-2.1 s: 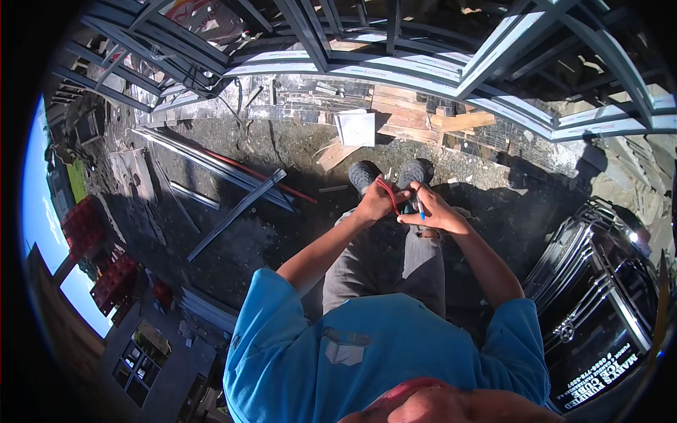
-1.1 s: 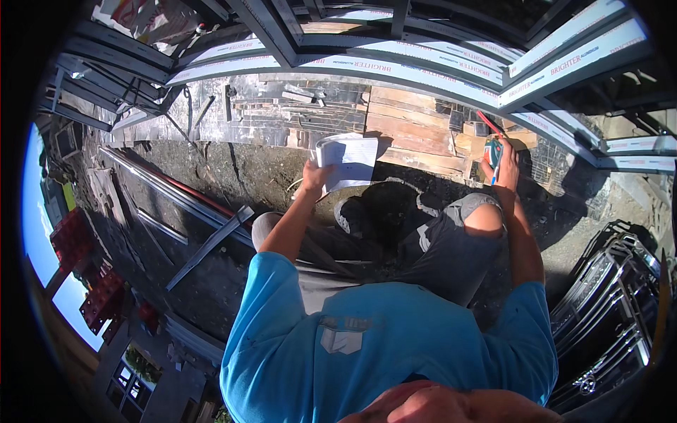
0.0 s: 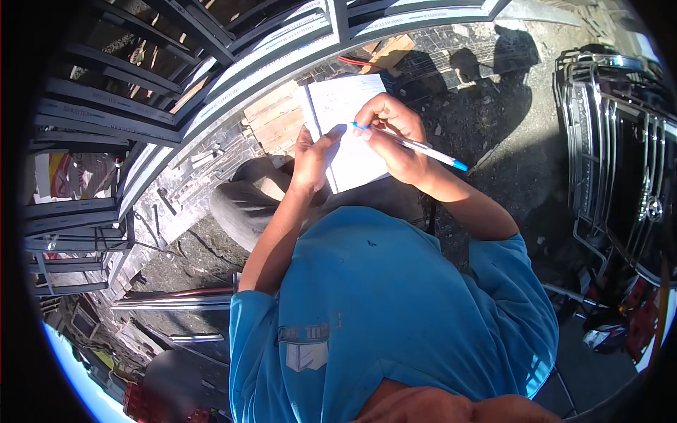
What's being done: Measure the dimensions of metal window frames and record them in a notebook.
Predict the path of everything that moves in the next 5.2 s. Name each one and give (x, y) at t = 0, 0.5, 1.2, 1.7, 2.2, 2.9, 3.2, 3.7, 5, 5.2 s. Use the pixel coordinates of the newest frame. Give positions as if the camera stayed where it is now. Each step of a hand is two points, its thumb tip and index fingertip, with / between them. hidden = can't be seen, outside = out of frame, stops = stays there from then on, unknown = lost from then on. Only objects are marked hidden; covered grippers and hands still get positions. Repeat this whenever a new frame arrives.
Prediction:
blue and white ballpoint pen: (413, 146) (399, 181) (395, 180) (397, 182) (393, 182) (405, 177) (405, 176) (403, 187) (406, 170) (407, 169)
left hand: (330, 141)/(326, 121) (340, 149)/(332, 126) (344, 147)/(339, 125) stops
right hand: (350, 148)/(348, 141) (372, 170)/(374, 165) (369, 170)/(371, 165) (369, 174)/(371, 168) (369, 170)/(371, 166) (378, 167)/(379, 164) (379, 167)/(381, 162) (373, 179)/(379, 174) (379, 158)/(381, 156) (382, 158)/(384, 155)

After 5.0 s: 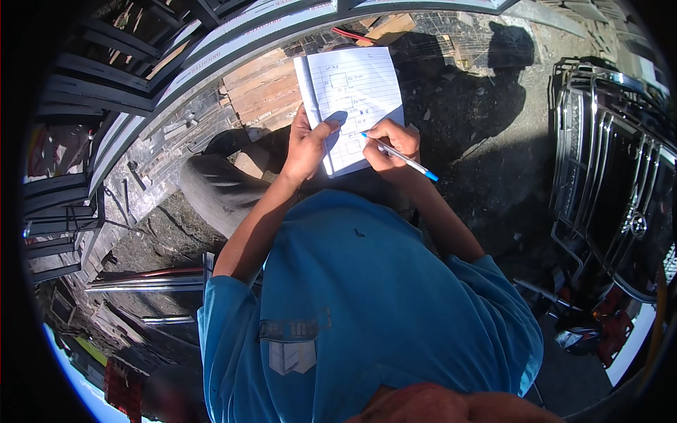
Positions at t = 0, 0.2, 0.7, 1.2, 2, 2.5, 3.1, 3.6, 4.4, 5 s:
teal tape measure with yellow blade: (372, 42) (372, 42) (372, 42) (372, 42) (372, 42) (379, 42) (389, 41) (412, 31) (385, 39) (365, 43)
white lined notebook: (350, 106) (349, 106) (345, 107) (343, 106) (269, 90) (252, 104) stops
blue and white ballpoint pen: (400, 157) (401, 156) (407, 145) (408, 143) hidden hidden (401, 12) (398, 4) (375, 26) (366, 43)
left hand: (332, 125)/(330, 102) (332, 125)/(330, 102) (328, 127)/(328, 100) (329, 127)/(329, 99) (244, 109)/(236, 110) (457, 53)/(452, 45) (358, 14)/(356, 20) (265, 32)/(253, 34) (151, 105)/(155, 103) (144, 111)/(149, 108)
right hand: (372, 141)/(375, 138) (374, 140)/(377, 137) (377, 130)/(383, 128) (377, 129)/(384, 127) (393, 94)/(400, 85) (387, 70)/(382, 55) (380, 16)/(365, 25) (390, 22)/(391, 25) (382, 14)/(385, 14) (370, 25)/(374, 27)

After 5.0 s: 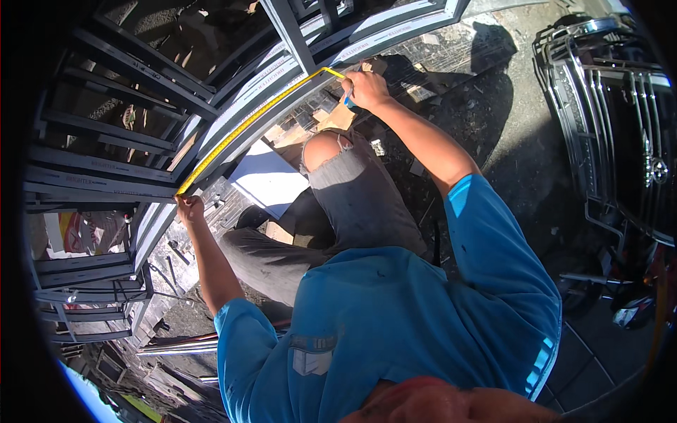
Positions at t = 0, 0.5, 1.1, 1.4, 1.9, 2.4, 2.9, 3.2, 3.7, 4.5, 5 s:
teal tape measure with yellow blade: (350, 96) (348, 92) outside outside outside outside outside outside (344, 15) (349, 97) (351, 97)
blue and white ballpoint pen: (347, 99) (344, 93) hidden hidden hidden hidden hidden hidden (336, 12) (343, 91) (344, 92)
left hand: (173, 196)/(178, 193) (158, 194)/(163, 191) unknown
right hand: (345, 82)/(349, 81) (344, 73)/(348, 75) outside unknown

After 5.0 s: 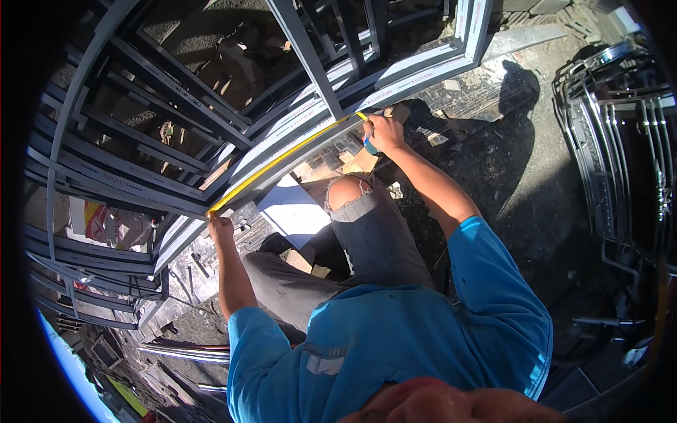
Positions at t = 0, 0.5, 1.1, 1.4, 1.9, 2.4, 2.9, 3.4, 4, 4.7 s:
teal tape measure with yellow blade: (372, 144) (373, 144) (372, 144) (372, 143) (355, 45) outside outside outside (394, 120) (403, 156)
blue and white ballpoint pen: (367, 137) (368, 138) (367, 138) (367, 137) (364, 29) hidden hidden hidden (401, 93) (400, 152)
left hand: (206, 212)/(211, 211) (206, 212)/(211, 211) (206, 212)/(211, 211) (208, 211)/(212, 211) (101, 174)/(104, 169) (70, 153)/(70, 148) (66, 167)/(67, 161) (70, 150)/(71, 142) (172, 136)/(181, 140) (303, 238)/(293, 240)
right hand: (366, 122)/(371, 124) (365, 122)/(371, 124) (366, 122)/(371, 124) (365, 122)/(371, 124) (346, 14)/(354, 19) outside outside outside (371, 103)/(377, 93) (388, 147)/(395, 137)

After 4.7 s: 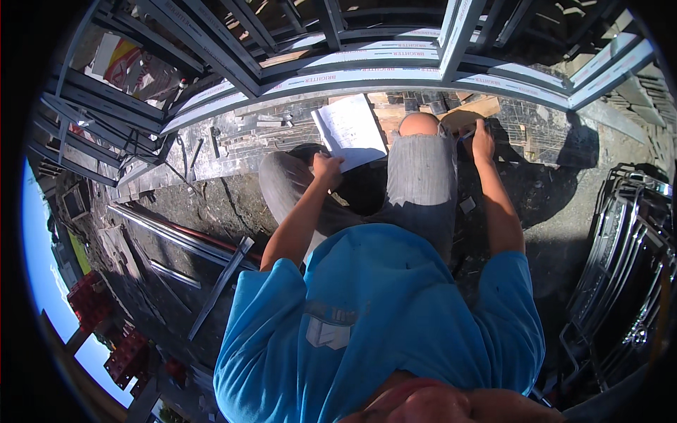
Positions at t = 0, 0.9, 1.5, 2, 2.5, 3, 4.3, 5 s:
white lined notebook: (350, 132) (431, 152) (432, 153) (432, 154) (431, 153) (431, 153) stops
blue and white ballpoint pen: (469, 133) (459, 218) (455, 221) (457, 219) (463, 220) (458, 219) (477, 213) (465, 183)
left hand: (335, 164)/(323, 161) (414, 187)/(400, 178) stops
right hand: (461, 123)/(471, 118) (435, 186)/(446, 199) (432, 189)/(443, 205) (434, 188)/(445, 205) (440, 189)/(449, 207) (436, 188)/(446, 205) (462, 184)/(462, 198) (437, 158)/(446, 175)

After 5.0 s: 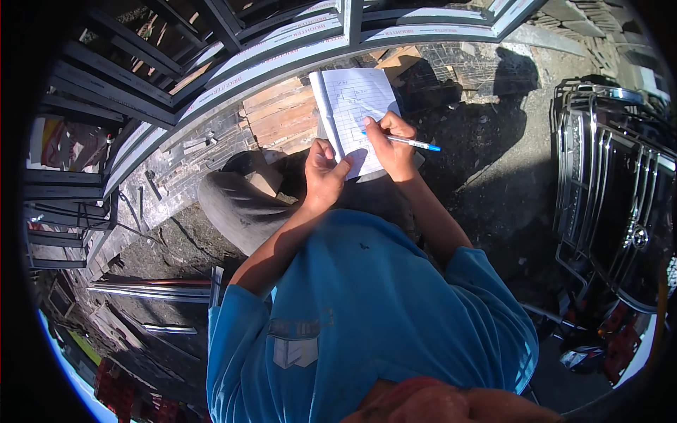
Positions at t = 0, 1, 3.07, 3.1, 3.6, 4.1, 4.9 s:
teal tape measure with yellow blade: hidden hidden (79, 91) (76, 90) (661, 247) (572, 31) outside
white lined notebook: (354, 118) (351, 113) (269, 127) stops
blue and white ballpoint pen: (404, 140) (433, 142) outside outside hidden hidden outside
left hand: (350, 160)/(330, 155) (333, 152)/(314, 151) unknown
right hand: (366, 122)/(381, 137) (414, 113)/(416, 128) outside outside (657, 157)/(657, 154) unknown

